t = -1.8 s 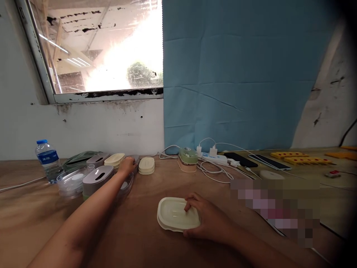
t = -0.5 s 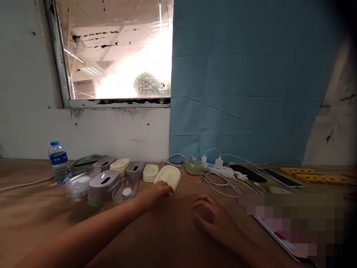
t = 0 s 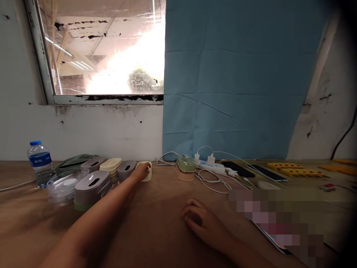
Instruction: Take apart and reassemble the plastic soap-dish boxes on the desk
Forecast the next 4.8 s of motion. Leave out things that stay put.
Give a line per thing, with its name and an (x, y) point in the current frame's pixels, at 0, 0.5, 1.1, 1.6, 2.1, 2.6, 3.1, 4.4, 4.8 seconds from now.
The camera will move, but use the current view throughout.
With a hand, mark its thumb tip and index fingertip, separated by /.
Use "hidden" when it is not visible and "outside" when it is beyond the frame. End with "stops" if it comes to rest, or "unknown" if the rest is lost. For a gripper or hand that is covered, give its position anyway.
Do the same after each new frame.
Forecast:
green slotted soap-dish insert: (186, 164) (186, 164) (184, 164) (157, 231) (158, 251) (166, 246) (169, 246) (170, 237) (166, 232)
clear soap-dish cover with sticker: (186, 160) (186, 160) (184, 160) (159, 221) (159, 224) (144, 206) (146, 204) (118, 187) (116, 189)
cream soap-dish base: hidden hidden hidden (161, 226) (160, 244) (168, 241) (170, 242) (170, 233) (164, 230)
left hand: (148, 171)/(151, 169) (151, 175)/(154, 168) (139, 223)/(142, 219) (140, 232)/(142, 207) (143, 234)/(143, 217) (134, 198)/(139, 204) (139, 225)/(148, 210) (114, 200)/(117, 188) (146, 264)/(159, 239)
right hand: (189, 218)/(184, 221) (185, 216)/(177, 198) (182, 165)/(190, 158) (181, 245)/(174, 208) outside/(172, 205) outside/(172, 235) outside/(177, 239) (200, 265)/(175, 224) (186, 254)/(177, 203)

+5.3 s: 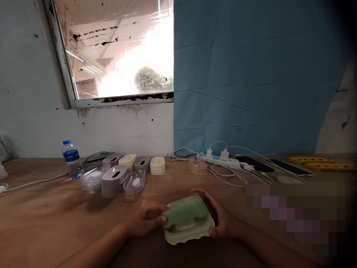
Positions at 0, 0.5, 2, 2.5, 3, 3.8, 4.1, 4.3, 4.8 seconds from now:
green slotted soap-dish insert: (185, 211) (177, 203) (143, 159) stops
cream soap-dish base: (189, 228) (189, 220) (191, 208) (190, 205) (184, 200) (154, 161) stops
pink slotted soap-dish insert: (197, 166) (197, 166) (197, 166) (197, 166) (197, 166) (197, 166) (197, 166) (197, 166) (190, 166)
left hand: (167, 219)/(172, 215) (163, 210)/(165, 214) (149, 162)/(146, 161) (165, 213)/(170, 210) (149, 209)/(153, 209) (146, 203)/(149, 202) (146, 203)/(149, 203) stops
right hand: (214, 235)/(194, 191) (211, 217)/(204, 195) (208, 205)/(198, 197) (200, 219)/(205, 209) (200, 212)/(196, 211) (156, 167)/(156, 163) (170, 161)/(169, 155) (182, 162)/(184, 154) (188, 167)/(188, 162)

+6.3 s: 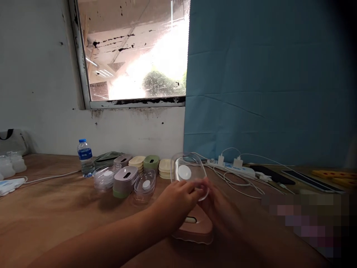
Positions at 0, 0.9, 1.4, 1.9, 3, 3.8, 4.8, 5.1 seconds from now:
pink slotted soap-dish insert: (193, 224) (189, 220) (188, 219) (189, 221) (188, 212) (195, 194) (174, 156) (161, 152)
clear soap-dish cover with sticker: (188, 174) (146, 180) stops
cream soap-dish base: (191, 220) (188, 219) (187, 218) (187, 219) (187, 211) (182, 214) (183, 220) (182, 220)
left hand: (197, 202)/(205, 194) (145, 190)/(152, 187) (147, 188)/(151, 189) (144, 189)/(151, 187) (167, 212)/(172, 200) (165, 212)/(169, 196) (168, 239)/(175, 220) (168, 240)/(174, 219)
right hand: (202, 178)/(197, 183) (208, 205)/(206, 211) (206, 216)/(198, 208) (208, 247)/(191, 205) (202, 240)/(188, 208) (204, 214)/(200, 199) (173, 165)/(173, 159) (162, 158)/(161, 155)

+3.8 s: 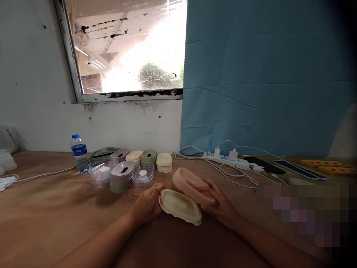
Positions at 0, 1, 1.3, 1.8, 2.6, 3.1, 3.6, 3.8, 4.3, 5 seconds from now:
pink slotted soap-dish insert: (193, 187) (171, 150) (158, 146) (162, 160) (159, 180) (162, 180) stops
cream soap-dish base: (180, 206) (182, 212) (181, 212) (177, 218) (183, 199) (181, 161) (162, 156) (162, 157) (162, 156) (166, 156)
left hand: (163, 205)/(168, 190) (167, 230)/(173, 212) (167, 231)/(173, 211) (166, 240)/(173, 218) (165, 208)/(172, 205) (160, 188)/(161, 181) (163, 203)/(169, 196) (162, 203)/(167, 196) (159, 202)/(164, 194) (158, 202)/(153, 209)
right hand: (201, 205)/(197, 191) (171, 159)/(170, 153) (159, 152)/(158, 149) (168, 170)/(169, 165) (208, 197)/(196, 198) (189, 173)/(188, 171) (160, 161)/(161, 158) (160, 162)/(161, 159) (165, 169)/(162, 160) (209, 200)/(220, 211)

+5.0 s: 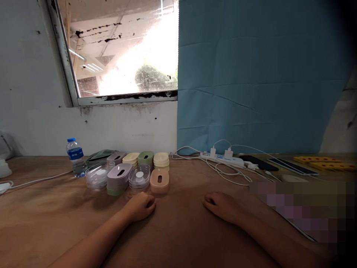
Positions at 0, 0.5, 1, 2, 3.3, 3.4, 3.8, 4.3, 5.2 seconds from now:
pink slotted soap-dish insert: (160, 179) (160, 179) (160, 179) (160, 179) (160, 179) (160, 179) (159, 178) (172, 186) (185, 211)
cream soap-dish base: (161, 157) (161, 157) (161, 157) (161, 157) (186, 219) (186, 219) (186, 216) (182, 207) (182, 207)
left hand: (154, 203)/(150, 210) (154, 206)/(149, 211) (154, 205)/(148, 211) (161, 174)/(165, 174) (162, 217)/(173, 216) (160, 207)/(170, 202) (165, 192)/(168, 184) (162, 201)/(166, 193) (169, 223)/(178, 215)
right hand: (204, 199)/(214, 210) (204, 199)/(214, 209) (204, 200)/(215, 209) (205, 200)/(213, 209) (207, 244)/(189, 215) (208, 246)/(189, 215) (208, 236)/(190, 214) (203, 209)/(198, 181) (206, 231)/(190, 208)

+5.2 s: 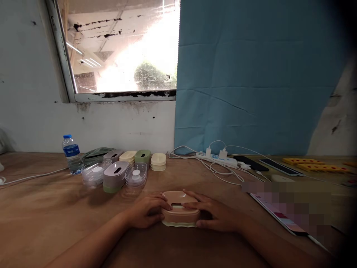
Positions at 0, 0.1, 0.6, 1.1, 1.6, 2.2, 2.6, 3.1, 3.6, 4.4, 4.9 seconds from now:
clear soap-dish cover with sticker: (136, 173) (136, 173) (136, 173) (137, 173) (155, 180) (174, 190) (184, 211) (184, 197) (177, 195) (175, 197) (175, 198)
cream soap-dish base: (179, 223) (179, 223) (179, 223) (179, 223) (179, 223) (179, 223) (179, 223) (179, 223) (179, 223) (174, 200) (174, 202)
left hand: (164, 218)/(173, 211) (163, 218)/(172, 211) (151, 194)/(159, 187) (138, 181)/(141, 173) (138, 173)/(135, 170) (155, 197)/(157, 203) (176, 261)/outside (159, 199)/(162, 184) (164, 199)/(162, 184) (163, 195)/(163, 189) (163, 197)/(161, 191)
right hand: (199, 226)/(184, 204) (197, 220)/(183, 204) (196, 221)/(182, 200) (195, 220)/(182, 201) (194, 218)/(181, 199) (191, 202)/(188, 193) (202, 237)/(173, 205) (191, 215)/(189, 188) (184, 217)/(183, 187) (187, 223)/(179, 190) (188, 225)/(179, 191)

